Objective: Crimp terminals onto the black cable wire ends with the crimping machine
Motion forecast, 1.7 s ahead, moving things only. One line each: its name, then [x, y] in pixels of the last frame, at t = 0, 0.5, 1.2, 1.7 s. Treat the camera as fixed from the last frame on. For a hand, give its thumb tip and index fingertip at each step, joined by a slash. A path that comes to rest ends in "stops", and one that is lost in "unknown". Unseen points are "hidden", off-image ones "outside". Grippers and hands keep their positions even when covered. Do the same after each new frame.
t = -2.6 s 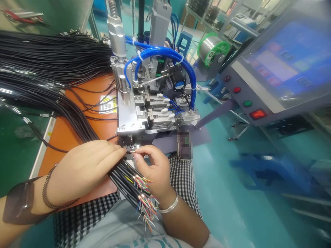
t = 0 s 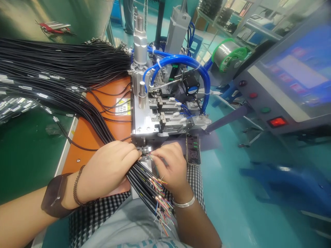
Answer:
bundle of black cables with colored wire ends: [103, 132] [110, 131] stops
left hand: [132, 167]/[137, 161] [136, 164]/[138, 162] [134, 157]/[141, 156] [137, 157]/[142, 155]
right hand: [154, 156]/[151, 157] [149, 155]/[147, 156] [169, 156]/[166, 150] [153, 180]/[154, 178]

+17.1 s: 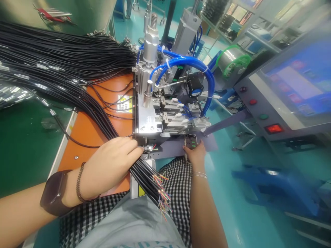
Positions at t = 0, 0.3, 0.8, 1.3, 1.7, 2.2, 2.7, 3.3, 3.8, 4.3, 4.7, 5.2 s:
left hand: [128, 154]/[142, 151] [132, 153]/[143, 150] [133, 154]/[144, 150] [131, 156]/[144, 149] [132, 159]/[143, 151] [136, 164]/[145, 154] [136, 159]/[144, 154] [135, 157]/[145, 150] [135, 160]/[145, 151] [131, 163]/[145, 150] [132, 161]/[144, 152] [134, 159]/[150, 150]
right hand: [184, 146]/[201, 139] [179, 149]/[178, 144] [156, 149]/[155, 144] [160, 149]/[157, 144] [157, 149]/[152, 142] [160, 150]/[157, 153] [155, 148]/[152, 148] [159, 148]/[155, 147] [152, 150]/[147, 149] [155, 149]/[154, 152] [154, 151]/[155, 153] [155, 146]/[154, 146]

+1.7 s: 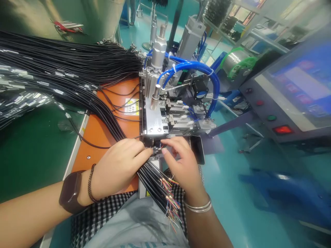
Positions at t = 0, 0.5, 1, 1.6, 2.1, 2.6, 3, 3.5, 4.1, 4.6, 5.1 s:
left hand: [141, 159]/[151, 151] [144, 164]/[153, 154] [145, 159]/[152, 154] [144, 157]/[153, 151] [143, 160]/[153, 151] [140, 163]/[152, 151] [140, 161]/[152, 152] [142, 159]/[157, 150] [139, 159]/[158, 149] [139, 155]/[146, 154] [137, 153]/[144, 152]
right hand: [165, 149]/[160, 143] [167, 150]/[164, 153] [162, 149]/[159, 148] [166, 149]/[162, 147] [160, 150]/[155, 150] [162, 150]/[161, 153] [161, 151]/[162, 154] [162, 147]/[160, 146] [160, 147]/[160, 151] [160, 147]/[157, 147] [162, 148]/[161, 152]

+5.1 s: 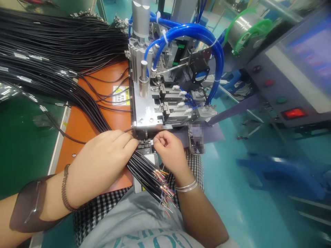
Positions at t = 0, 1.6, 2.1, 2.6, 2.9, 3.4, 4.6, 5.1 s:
bundle of black cables with colored wire ends: [100, 121] [80, 123] [73, 130] [85, 127] [87, 127] [85, 127] hidden hidden
left hand: [127, 148]/[136, 147] [127, 163]/[129, 160] [124, 160]/[129, 157] [122, 165]/[128, 161] [122, 164]/[129, 160] [125, 173]/[130, 160] unknown
right hand: [156, 141]/[156, 145] [172, 156]/[173, 163] [186, 172]/[186, 170] [186, 161]/[183, 161] [185, 162]/[183, 163] [185, 166]/[182, 168] unknown

